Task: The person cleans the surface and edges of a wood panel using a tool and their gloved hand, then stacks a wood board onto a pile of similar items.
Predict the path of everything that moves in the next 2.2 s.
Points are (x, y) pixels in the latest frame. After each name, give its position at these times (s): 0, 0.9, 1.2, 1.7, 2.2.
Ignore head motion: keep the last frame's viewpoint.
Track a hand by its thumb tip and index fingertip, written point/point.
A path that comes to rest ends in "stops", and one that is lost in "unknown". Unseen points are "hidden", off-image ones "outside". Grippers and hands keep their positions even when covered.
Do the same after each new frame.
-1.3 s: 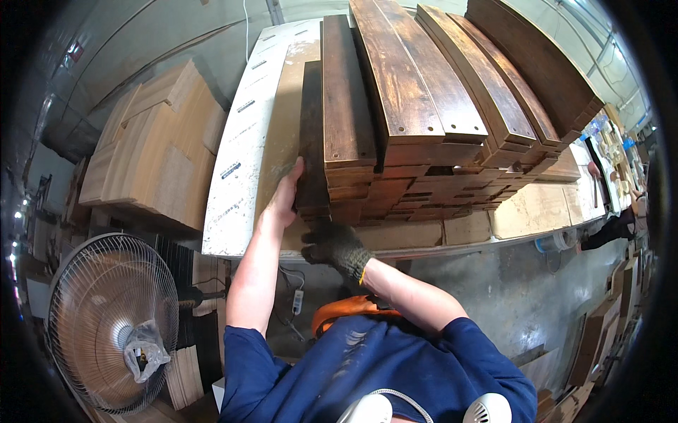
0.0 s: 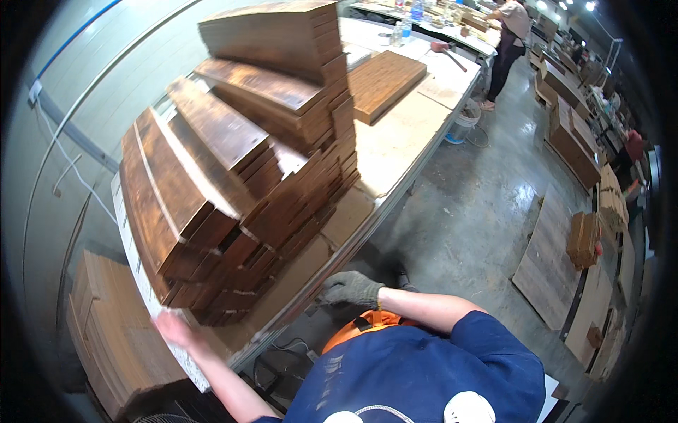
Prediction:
left hand: (163, 325)/(157, 315) (383, 116)/(370, 87) (383, 117)/(360, 95) (376, 119)/(360, 98) (376, 119)/(357, 97)
right hand: (330, 298)/(328, 288) (472, 211)/(471, 209) (493, 243)/(493, 245) (491, 224)/(491, 226) (491, 222)/(492, 230)

